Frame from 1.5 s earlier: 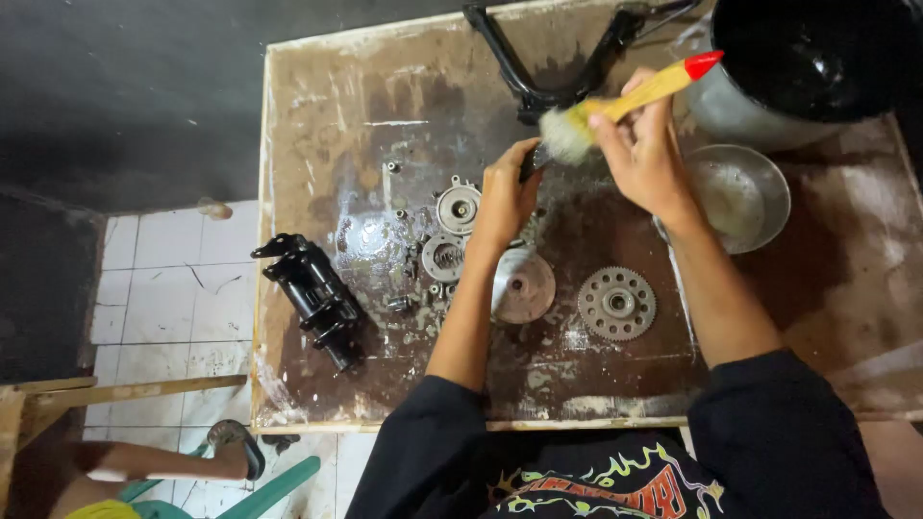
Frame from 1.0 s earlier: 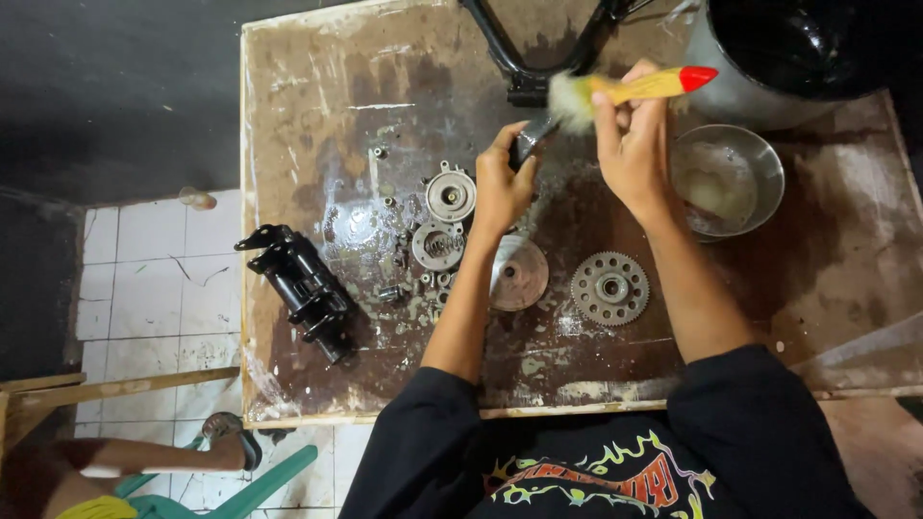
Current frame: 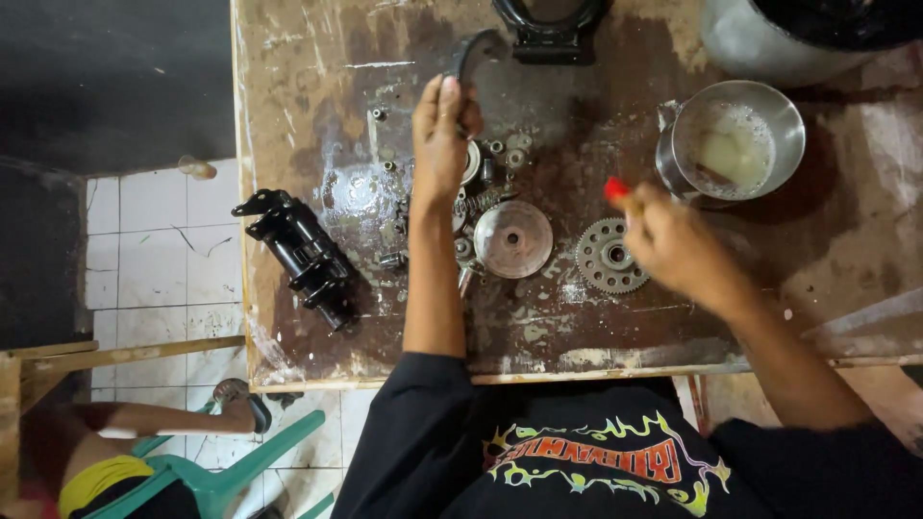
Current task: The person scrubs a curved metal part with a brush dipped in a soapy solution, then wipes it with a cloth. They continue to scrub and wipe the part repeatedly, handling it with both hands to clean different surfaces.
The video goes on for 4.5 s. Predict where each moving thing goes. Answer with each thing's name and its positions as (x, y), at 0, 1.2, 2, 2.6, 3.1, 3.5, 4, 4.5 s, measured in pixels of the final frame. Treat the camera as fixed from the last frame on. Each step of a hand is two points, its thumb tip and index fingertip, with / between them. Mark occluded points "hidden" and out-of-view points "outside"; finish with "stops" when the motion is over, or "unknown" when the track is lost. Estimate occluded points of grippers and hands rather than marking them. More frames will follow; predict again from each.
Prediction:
yellow paintbrush with red tip: (629, 206) (495, 238) (429, 197) (659, 101) (623, 108) (626, 91) (605, 89) (586, 90)
curved metal brake shoe: (461, 72) (406, 108) (328, 110) (496, 75) (524, 97) (511, 97) (521, 71) (523, 91)
smooth metal pulley disc: (512, 239) (509, 208) (533, 153) stops
round metal end cap with mounting ears: (463, 161) (463, 161) (443, 123) (452, 107) stops
round metal housing with center hole: (457, 211) (457, 211) (422, 177) (438, 162) stops
left hand: (450, 81)/(469, 94) (396, 135)/(412, 134) (329, 148)/(340, 133) (477, 90)/(494, 93) (508, 104)/(529, 88) (515, 106)/(523, 106) (496, 89)/(516, 107) (499, 88)/(523, 114)
right hand: (624, 217)/(623, 208) (502, 244)/(508, 230) (422, 198)/(458, 201) (658, 65)/(636, 32) (583, 107)/(590, 77) (575, 85)/(579, 61) (563, 73)/(566, 74) (543, 83)/(546, 73)

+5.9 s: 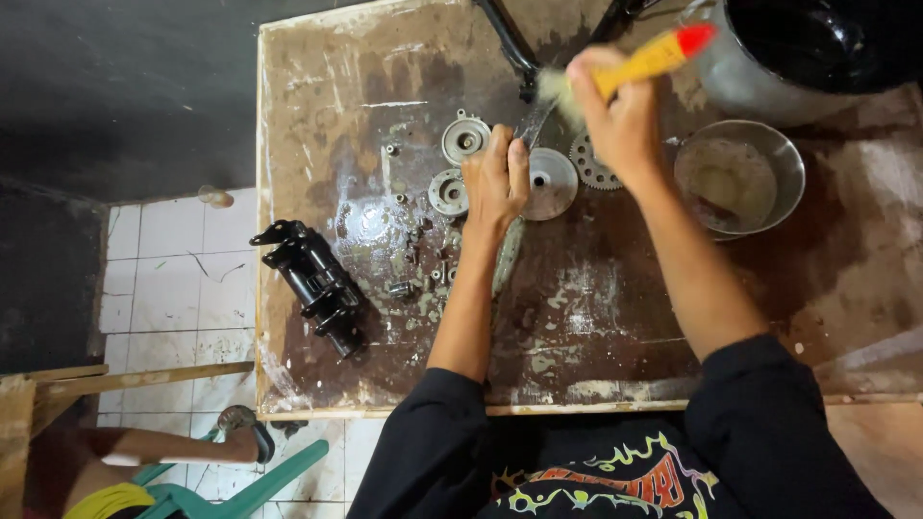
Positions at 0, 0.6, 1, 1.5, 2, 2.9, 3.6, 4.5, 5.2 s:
yellow paintbrush with red tip: (626, 71) (602, 83) (590, 87) (583, 117) (593, 125) (624, 129) (562, 176) (649, 82) (570, 99)
curved metal brake shoe: (535, 127) (533, 131) (529, 131) (526, 134) (530, 133) (531, 148) (522, 117) (518, 120) (508, 86)
left hand: (518, 139)/(513, 150) (511, 136)/(521, 145) (492, 139)/(507, 149) (490, 136)/(504, 139) (486, 134)/(517, 115) (486, 140)/(522, 146) (489, 131)/(533, 139) (499, 118)/(527, 109) (498, 113)/(519, 93)
right hand: (571, 78)/(572, 72) (560, 75)/(567, 77) (553, 82)/(560, 77) (540, 91)/(548, 84) (557, 106)/(567, 93) (584, 102)/(593, 92) (518, 177)/(521, 158) (586, 84)/(587, 78) (529, 103)/(533, 94)

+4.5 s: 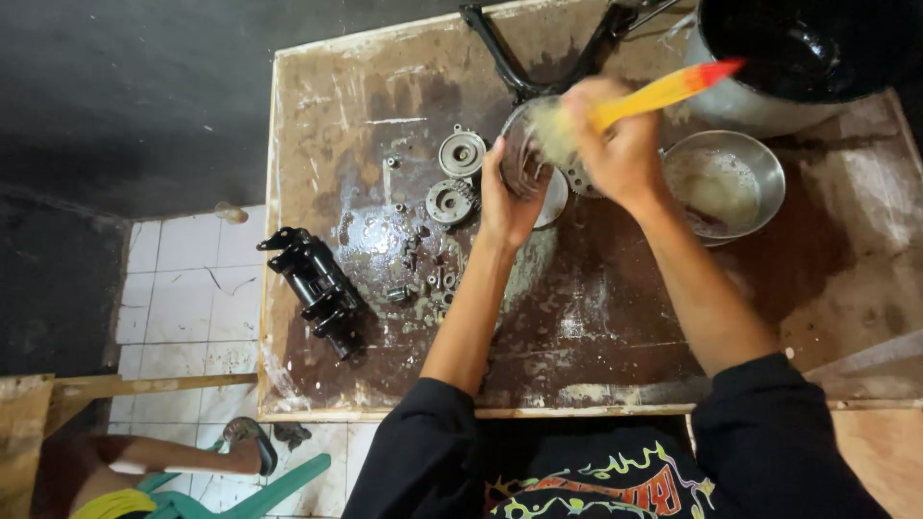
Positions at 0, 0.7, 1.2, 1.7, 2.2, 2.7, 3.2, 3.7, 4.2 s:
yellow paintbrush with red tip: (632, 105) (560, 121) (562, 138) (591, 129) (742, 95) (720, 161) (737, 152) (755, 158) (856, 156)
curved metal brake shoe: (515, 141) (505, 110) (492, 128) (506, 146) (490, 152) (539, 151) (513, 141) (498, 145) (509, 148)
left hand: (497, 140)/(523, 132) (496, 135)/(516, 117) (478, 130)/(507, 140) (511, 154)/(526, 158) (483, 134)/(519, 132) (541, 144)/(548, 137) (512, 126)/(524, 113) (485, 120)/(518, 105) (495, 127)/(523, 110)
right hand: (573, 107)/(575, 102) (521, 125)/(526, 117) (516, 154)/(519, 145) (536, 156)/(538, 148) (719, 99)/(721, 100) (703, 160)/(713, 149) (709, 157)/(718, 153) (731, 160)/(741, 159) (861, 148)/(847, 141)

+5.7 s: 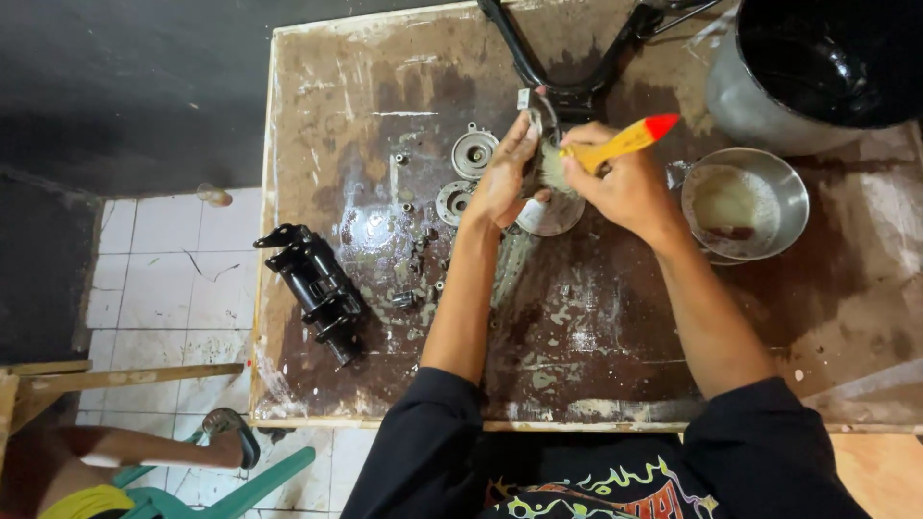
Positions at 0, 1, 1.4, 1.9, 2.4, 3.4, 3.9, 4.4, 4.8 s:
yellow paintbrush with red tip: (607, 148) (636, 109) (611, 114) (573, 134) (599, 136) (637, 31) (644, 50) (645, 52) (585, 224)
curved metal brake shoe: (542, 127) (541, 136) (531, 138) (526, 136) (532, 124) (554, 144) (550, 154) (543, 150) (517, 139)
left hand: (531, 131)/(537, 108) (533, 117)/(549, 85) (518, 117)/(529, 81) (510, 116)/(532, 91) (539, 124)/(546, 98) (550, 133)/(541, 194) (541, 133)/(546, 192) (534, 130)/(551, 171) (503, 126)/(538, 131)
right hand: (566, 163)/(569, 147) (582, 95)/(590, 79) (560, 106)/(565, 92) (545, 115)/(546, 102) (554, 129)/(562, 115) (587, 32)/(588, 31) (570, 63)/(578, 56) (579, 71)/(579, 75) (543, 199)/(553, 197)

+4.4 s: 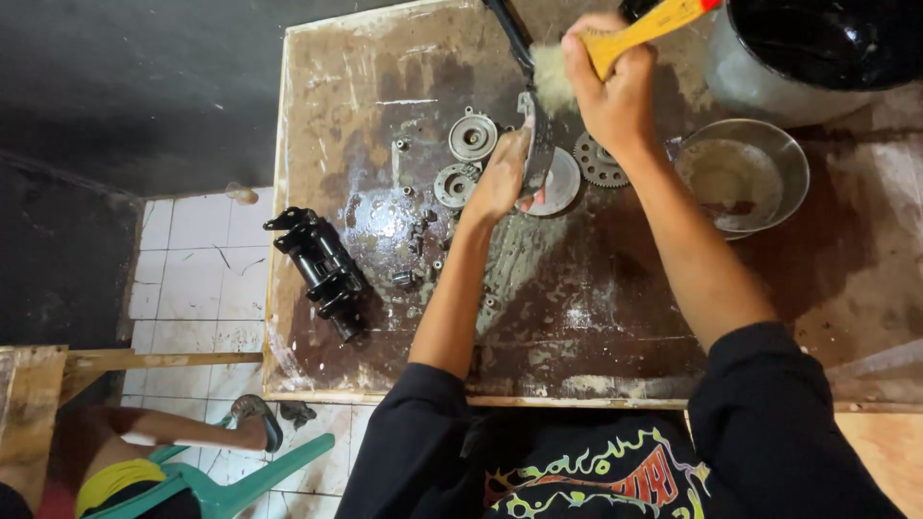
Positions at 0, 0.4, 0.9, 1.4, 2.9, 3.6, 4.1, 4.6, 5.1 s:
yellow paintbrush with red tip: (627, 39) (574, 210) (594, 183) (588, 189) (620, 106) (636, 81) (654, 62) (614, 97) (591, 107)
curved metal brake shoe: (537, 141) (514, 133) (518, 122) (512, 123) (534, 132) (520, 150) (534, 149) (517, 131) (517, 136)
left hand: (526, 121)/(546, 162) (499, 121)/(534, 124) (510, 122)/(535, 116) (518, 124)/(529, 127) (516, 98)/(555, 96) (489, 114)/(528, 103) (509, 119)/(530, 158) (498, 117)/(526, 156) (493, 129)/(521, 162)
right hand: (564, 61)/(565, 65) (533, 187)/(543, 184) (550, 151)/(557, 140) (544, 173)/(550, 165) (559, 105)/(565, 101) (561, 103)/(570, 105) (569, 63)/(575, 73) (555, 98)/(561, 101) (547, 128)/(552, 132)

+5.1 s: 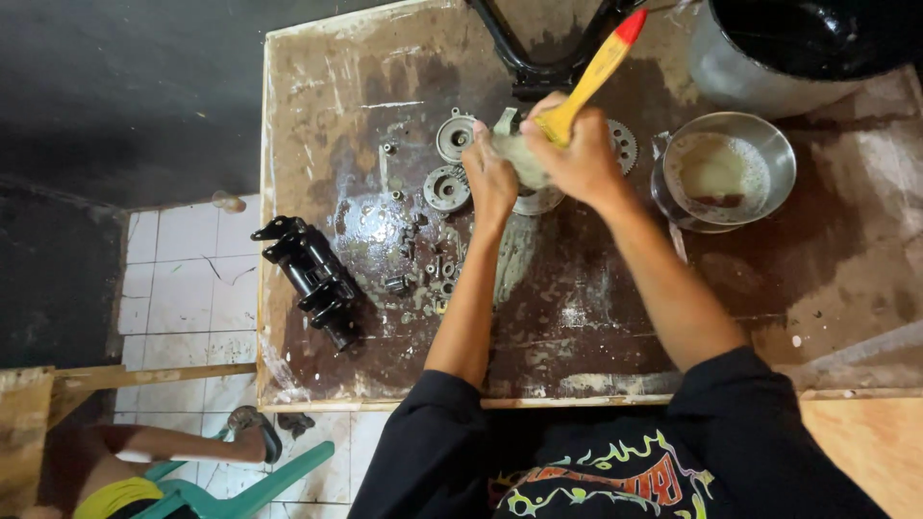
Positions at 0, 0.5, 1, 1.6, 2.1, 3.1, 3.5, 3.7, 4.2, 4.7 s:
yellow paintbrush with red tip: (577, 98) (744, 151) (844, 126) (842, 145) (654, 135) (598, 118) (604, 115) (618, 103) (582, 121) (579, 127)
curved metal brake shoe: (503, 130) (500, 148) (472, 123) (486, 115) (494, 129) (514, 132) (510, 118) (513, 135) (499, 133) (504, 130)
left hand: (479, 124)/(508, 156) (443, 114)/(471, 122) (481, 122)/(457, 101) (476, 118)/(467, 86) (467, 130)/(501, 156) (487, 124)/(506, 115) (486, 122)/(517, 113) (491, 121)/(521, 114) (476, 119)/(505, 121) (481, 119)/(507, 121)
right hand: (533, 122)/(538, 125) (729, 154)/(744, 147) (821, 112)/(819, 106) (824, 137)/(808, 134) (584, 127)/(589, 109) (533, 148)/(533, 145) (555, 114)/(557, 111) (548, 125)/(546, 127) (534, 148)/(534, 152) (526, 159)/(526, 160)

